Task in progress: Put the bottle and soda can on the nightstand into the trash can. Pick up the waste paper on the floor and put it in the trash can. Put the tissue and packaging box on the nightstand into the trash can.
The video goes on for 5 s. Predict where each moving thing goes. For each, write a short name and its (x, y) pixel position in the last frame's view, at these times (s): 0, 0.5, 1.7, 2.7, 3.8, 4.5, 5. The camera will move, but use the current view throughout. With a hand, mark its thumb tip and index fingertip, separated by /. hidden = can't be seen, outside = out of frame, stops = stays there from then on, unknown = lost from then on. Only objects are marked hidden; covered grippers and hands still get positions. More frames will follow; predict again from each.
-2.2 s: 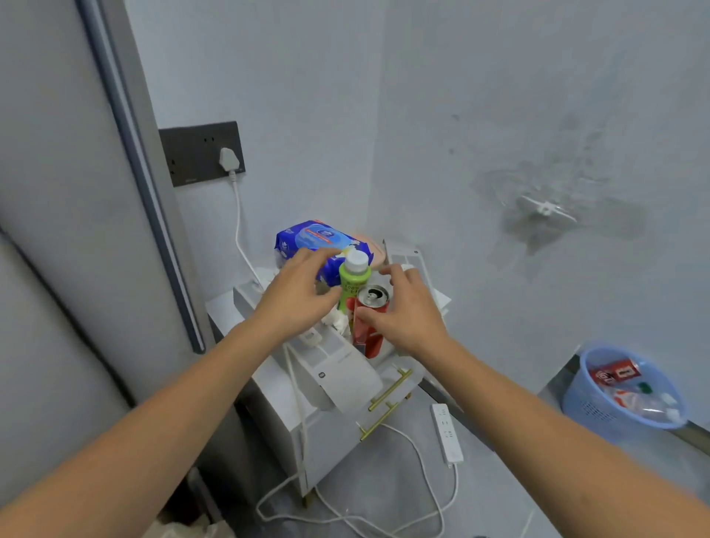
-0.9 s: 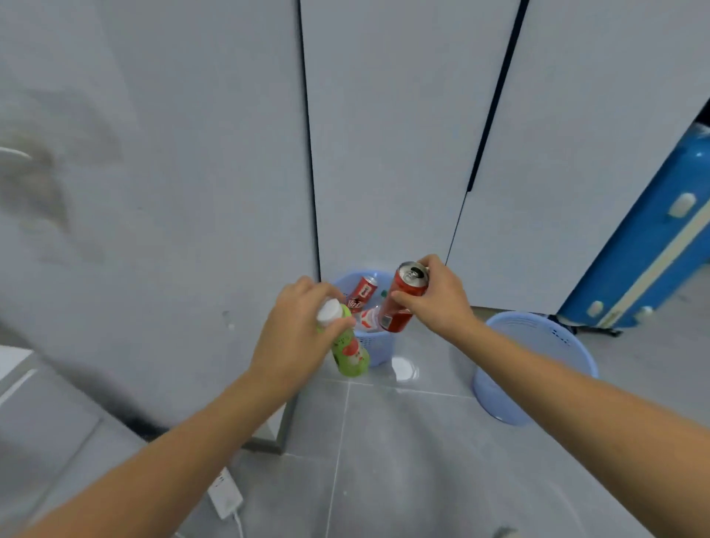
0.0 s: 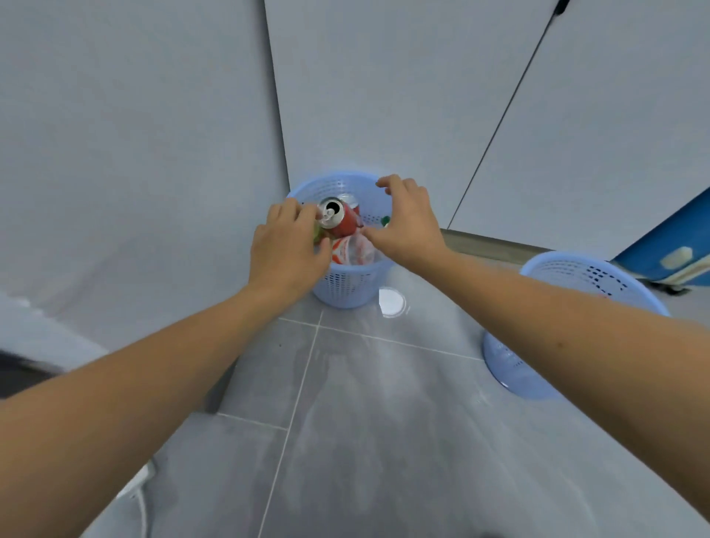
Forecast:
crumpled waste paper: hidden hidden outside outside (613, 325) (572, 346) (572, 346)
small square paper scrap: hidden outside outside outside (648, 348) hidden hidden
left hand: (323, 241)/(315, 225) outside/(343, 537) outside outside (614, 352)/(614, 316) unknown
right hand: (363, 229)/(379, 187) outside/(393, 517) outside outside (619, 354)/(645, 312) unknown

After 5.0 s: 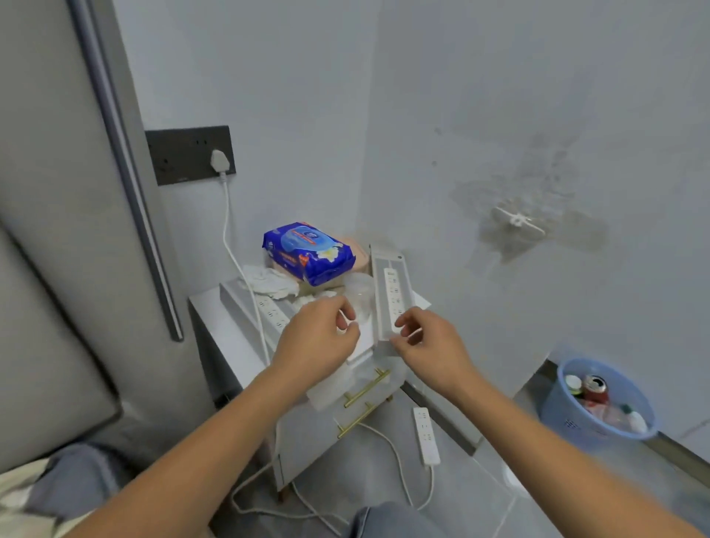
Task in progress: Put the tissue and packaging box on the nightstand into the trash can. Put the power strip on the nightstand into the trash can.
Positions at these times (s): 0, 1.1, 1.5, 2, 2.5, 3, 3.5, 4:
crumpled white tissue: (270, 282) (281, 287) (300, 276) (699, 462) outside hidden hidden hidden
crumpled white tissue: (311, 300) (315, 316) (359, 317) outside outside hidden hidden hidden
left hand: (356, 323)/(354, 320) (280, 286)/(282, 285) (291, 281)/(300, 276) (688, 473)/outside outside outside (488, 336)/(487, 330) (320, 296)/(321, 286)
right hand: (393, 337)/(395, 328) (320, 318)/(317, 313) (368, 320)/(363, 315) outside outside outside (520, 337)/(516, 334) (342, 297)/(359, 263)

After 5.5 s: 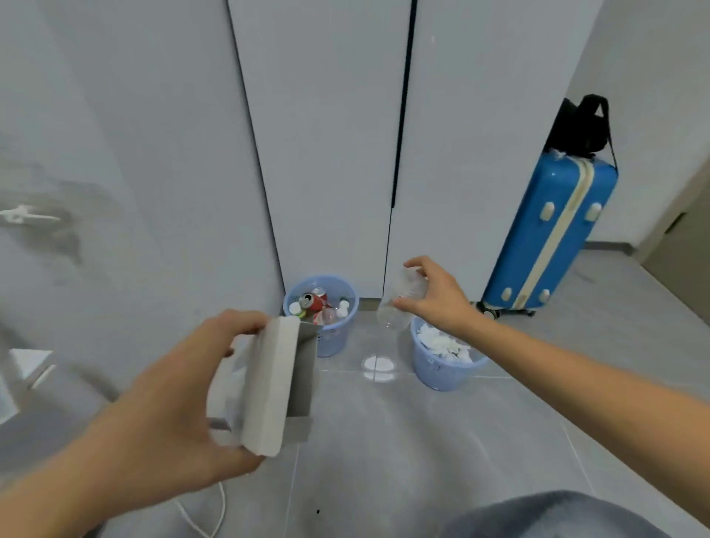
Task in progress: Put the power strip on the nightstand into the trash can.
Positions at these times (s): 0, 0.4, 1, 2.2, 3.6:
open grey packaging box: (272, 383) (445, 332) (463, 326) hidden hidden
clear plastic cup: (402, 296) (465, 266) (463, 283) hidden hidden
boxed white power strip: outside outside outside outside (469, 329)
left hand: (274, 336)/(270, 329) (441, 367)/(460, 325) (455, 356)/(479, 333) (174, 401)/(184, 389) (237, 408)/(240, 407)
right hand: (392, 301)/(405, 268) (457, 269)/(468, 245) (455, 286)/(465, 265) (226, 357)/(214, 357) (513, 343)/(521, 335)

